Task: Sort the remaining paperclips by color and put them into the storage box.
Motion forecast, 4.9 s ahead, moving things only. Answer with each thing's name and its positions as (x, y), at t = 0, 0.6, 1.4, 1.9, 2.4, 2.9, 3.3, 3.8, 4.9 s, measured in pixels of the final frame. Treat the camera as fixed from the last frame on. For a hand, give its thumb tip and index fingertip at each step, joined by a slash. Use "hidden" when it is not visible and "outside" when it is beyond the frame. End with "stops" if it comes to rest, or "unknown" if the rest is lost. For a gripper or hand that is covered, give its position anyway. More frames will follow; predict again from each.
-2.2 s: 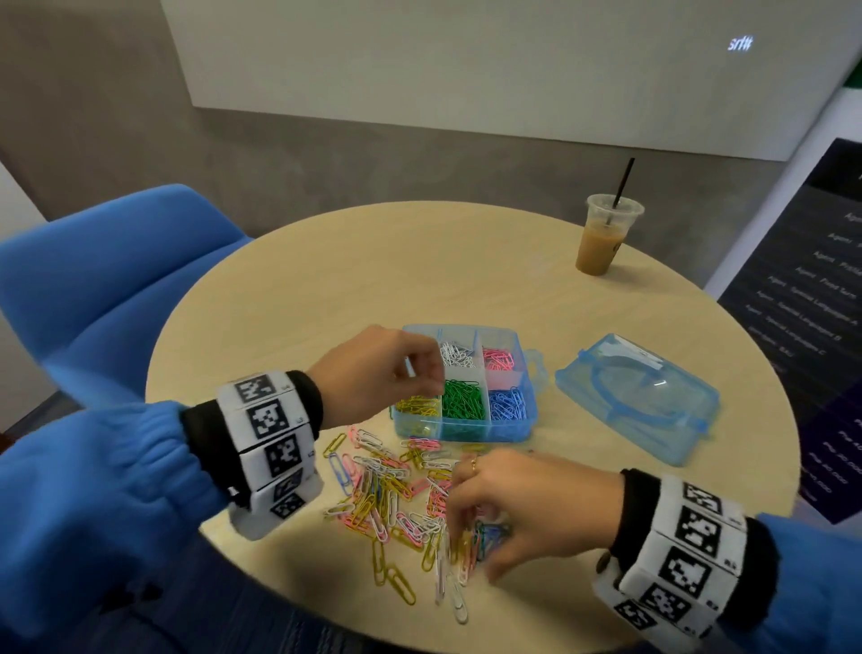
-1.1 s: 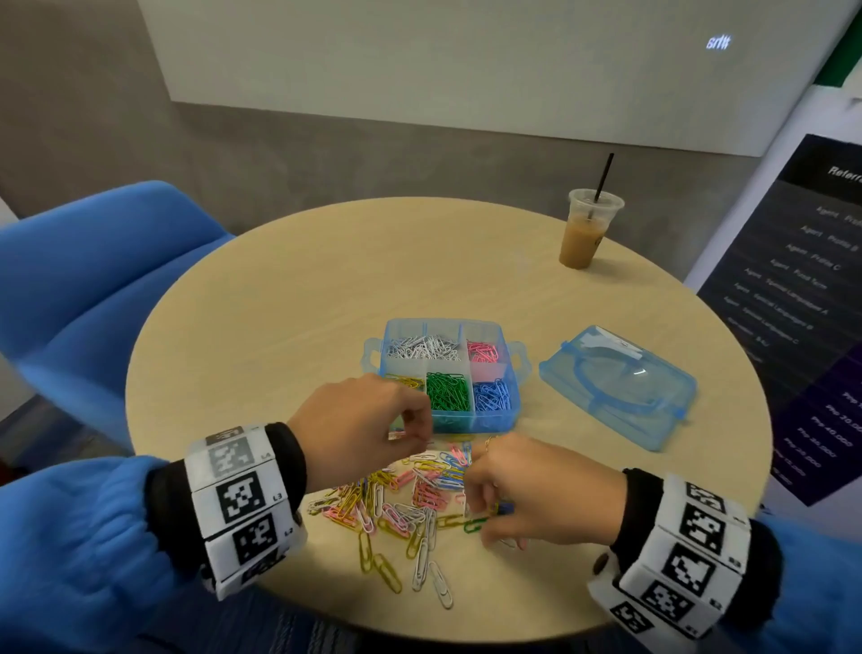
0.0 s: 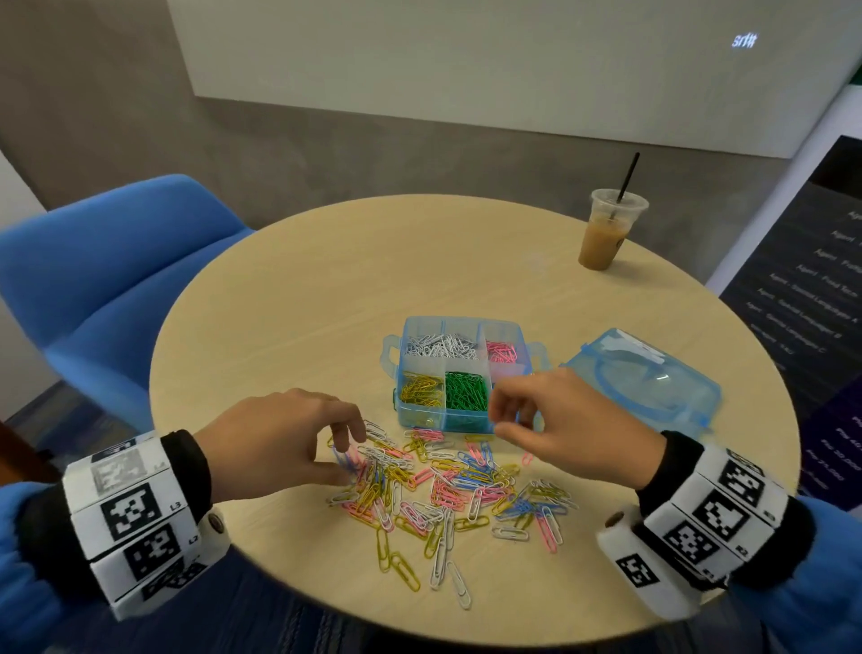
left hand: (363, 478)/(370, 444) (385, 485)/(375, 471) (397, 446)/(398, 444) (418, 369)/(411, 369) (384, 485)/(358, 469) (384, 475)/(364, 472) (371, 484)/(356, 485) (374, 470)/(364, 478) (386, 453)/(372, 439)
right hand: (493, 425)/(495, 425) (475, 462)/(472, 468) (490, 453)/(490, 452) (398, 492)/(391, 461) (417, 397)/(417, 395) (425, 475)/(430, 477) (425, 471)/(429, 474) (383, 454)/(384, 450) (443, 461)/(449, 468)

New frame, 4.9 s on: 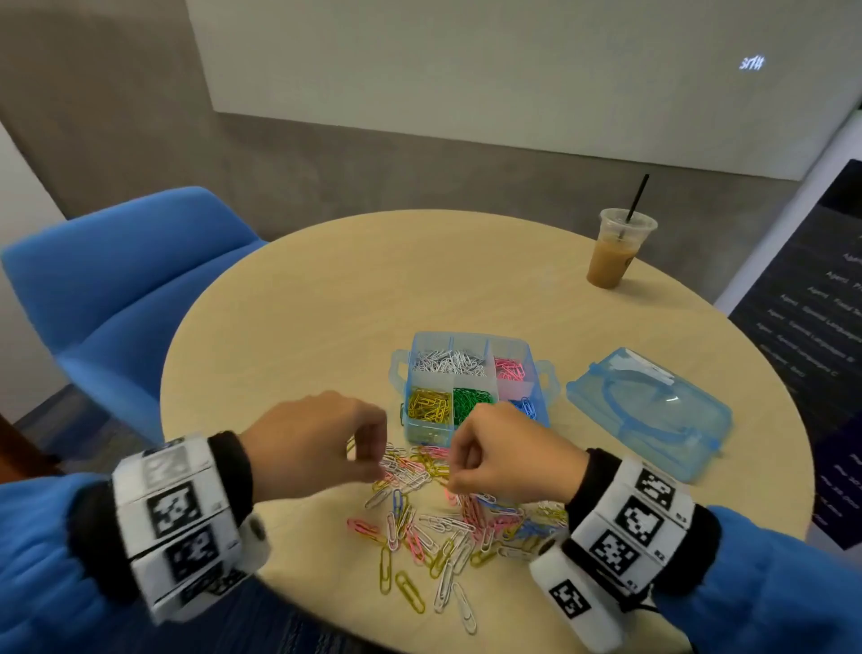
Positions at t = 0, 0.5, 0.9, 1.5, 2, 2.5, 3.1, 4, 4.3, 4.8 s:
yellow paperclip: (385, 570) (386, 582) (372, 571) (352, 554) (344, 561) (379, 535) (373, 543) (354, 551) hidden hidden
left hand: (393, 469)/(379, 455) (412, 561)/(375, 522) (385, 523)/(373, 515) (408, 428)/(406, 439) (381, 548)/(352, 517) (369, 533)/(370, 524) (337, 539)/(379, 507) (427, 392)/(432, 379) (357, 419)/(346, 405) (352, 435)/(349, 437)
right hand: (450, 479)/(456, 486) (425, 562)/(438, 539) (447, 555)/(442, 549) (445, 412)/(443, 415) (451, 469)/(454, 472) (453, 465)/(458, 475) (449, 432)/(455, 441) (371, 561)/(333, 539) (379, 540)/(372, 541) (418, 400)/(413, 398)

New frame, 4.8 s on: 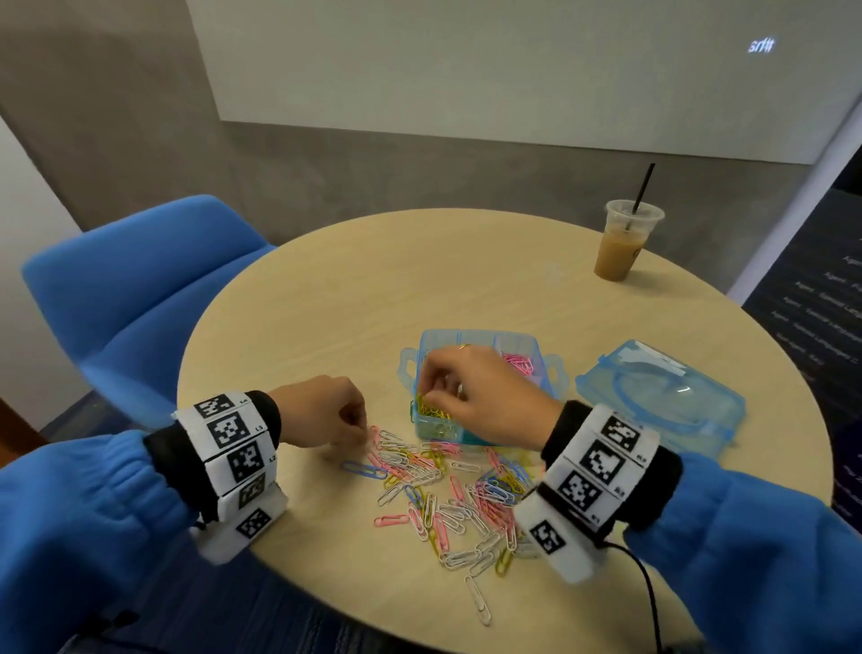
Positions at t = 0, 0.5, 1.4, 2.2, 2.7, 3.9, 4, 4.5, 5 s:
bunch of mixed-color paperclips: hidden (498, 494) (498, 494) (486, 468) (455, 408) (442, 461) (436, 454) (393, 392) (356, 377)
left hand: (363, 433)/(360, 435) (458, 458)/(454, 440) (407, 459)/(429, 440) (463, 440)/(466, 421) (438, 379)/(483, 416) (445, 419)/(502, 427) (437, 410)/(494, 420) (384, 355)/(442, 377) (350, 347)/(396, 348)
right hand: (427, 396)/(422, 395) (568, 490)/(576, 476) (505, 504)/(485, 448) (474, 474)/(488, 472) (445, 418)/(475, 424) (477, 361)/(467, 359) (455, 363)/(447, 361) (423, 372)/(414, 374) (427, 407)/(420, 403)

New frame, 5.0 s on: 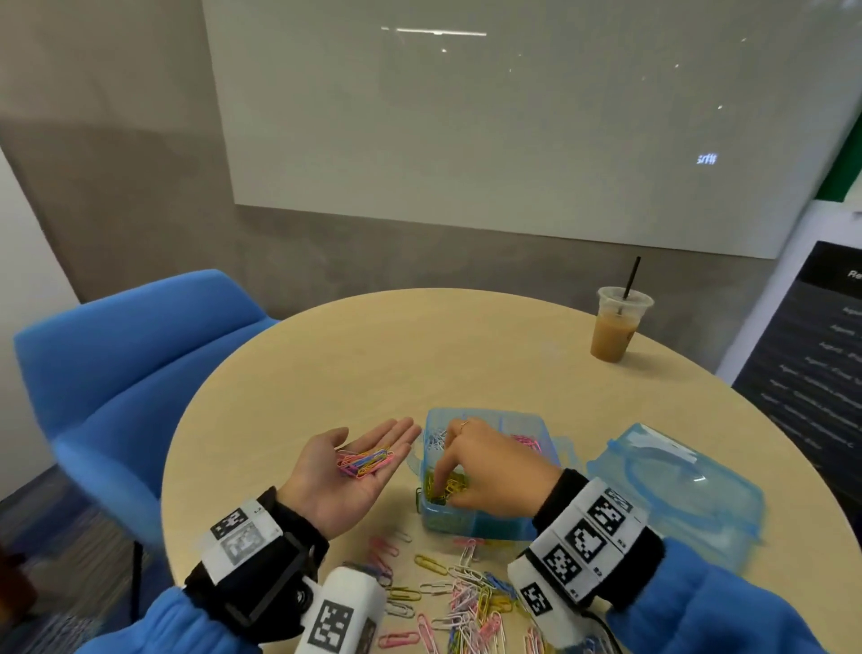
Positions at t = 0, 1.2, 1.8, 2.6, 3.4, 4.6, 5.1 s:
bunch of mixed-color paperclips: (364, 463) (389, 472) (403, 482) (403, 479) (406, 482) (380, 470) (410, 481)
left hand: (357, 429)/(404, 430) (383, 432)/(432, 438) (402, 429)/(460, 447) (409, 445)/(454, 446) (404, 437)/(457, 442) (365, 435)/(418, 427) (399, 433)/(461, 448)
right hand: (437, 497)/(429, 492) (528, 450)/(529, 451) (428, 480)/(420, 477) (424, 456)/(422, 458) (491, 420)/(492, 429) (458, 436)/(458, 439) (436, 474)/(431, 473)

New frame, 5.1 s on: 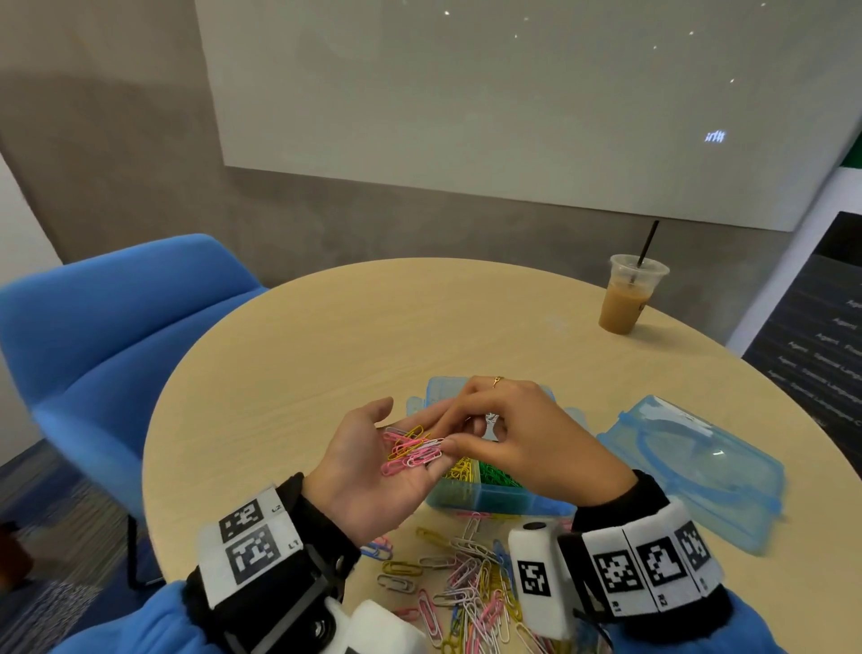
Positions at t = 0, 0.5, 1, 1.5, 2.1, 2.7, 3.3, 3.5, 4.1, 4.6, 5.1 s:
bunch of mixed-color paperclips: (411, 450) (412, 457) (416, 458) (414, 468) (404, 457) (382, 441) (409, 447) (414, 453) (431, 457) (432, 460) (431, 471)
left hand: (399, 399)/(466, 416) (410, 406)/(478, 423) (422, 419)/(477, 429) (417, 422)/(462, 433) (403, 411)/(460, 414) (381, 395)/(442, 403) (409, 405)/(457, 413) (413, 414)/(469, 415) (418, 410)/(483, 423) (424, 411)/(490, 432) (416, 401)/(482, 434)
right hand: (440, 443)/(433, 442) (434, 448)/(441, 454) (447, 430)/(442, 434) (426, 461)/(422, 453) (472, 345)/(476, 349) (402, 440)/(387, 433) (420, 416)/(419, 413) (489, 380)/(491, 380) (471, 433)/(460, 429) (453, 447)/(454, 451) (417, 458)/(422, 450)

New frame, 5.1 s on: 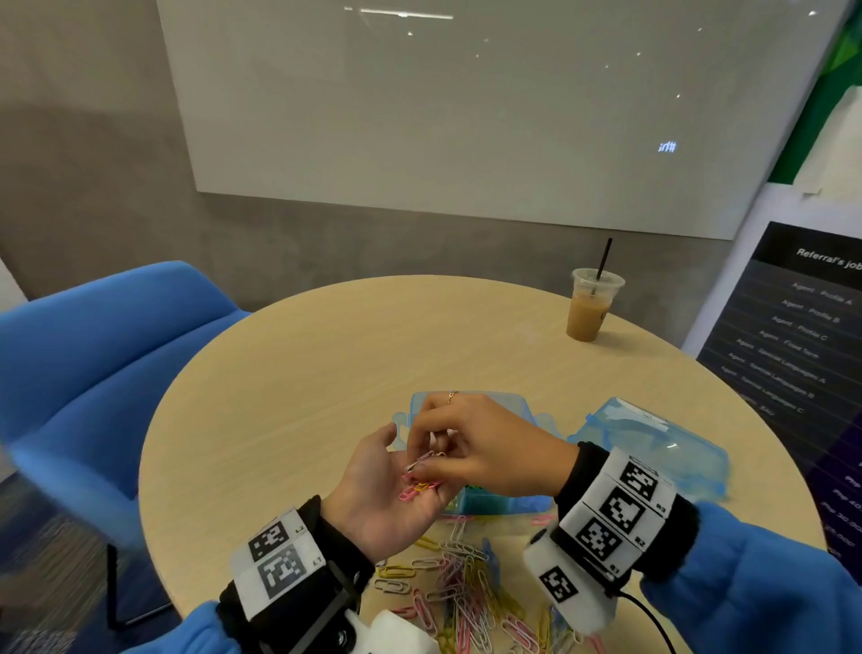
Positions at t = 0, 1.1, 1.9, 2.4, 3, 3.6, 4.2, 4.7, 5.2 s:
bunch of mixed-color paperclips: (419, 480) (410, 470) (411, 476) (406, 469) (411, 467) (413, 471) (357, 435) (381, 457) (366, 451)
left hand: (401, 417)/(462, 443) (391, 415)/(464, 445) (399, 420)/(462, 441) (390, 424)/(452, 440) (391, 412)/(461, 438) (399, 409)/(467, 435) (325, 391)/(388, 403) (363, 396)/(429, 412) (344, 410)/(404, 405)
right hand: (406, 469)/(409, 461) (421, 460)/(416, 450) (416, 457)/(417, 460) (452, 379)/(449, 382) (426, 434)/(425, 436) (411, 452)/(408, 444) (424, 416)/(432, 408) (380, 443)/(383, 442) (444, 393)/(442, 397)

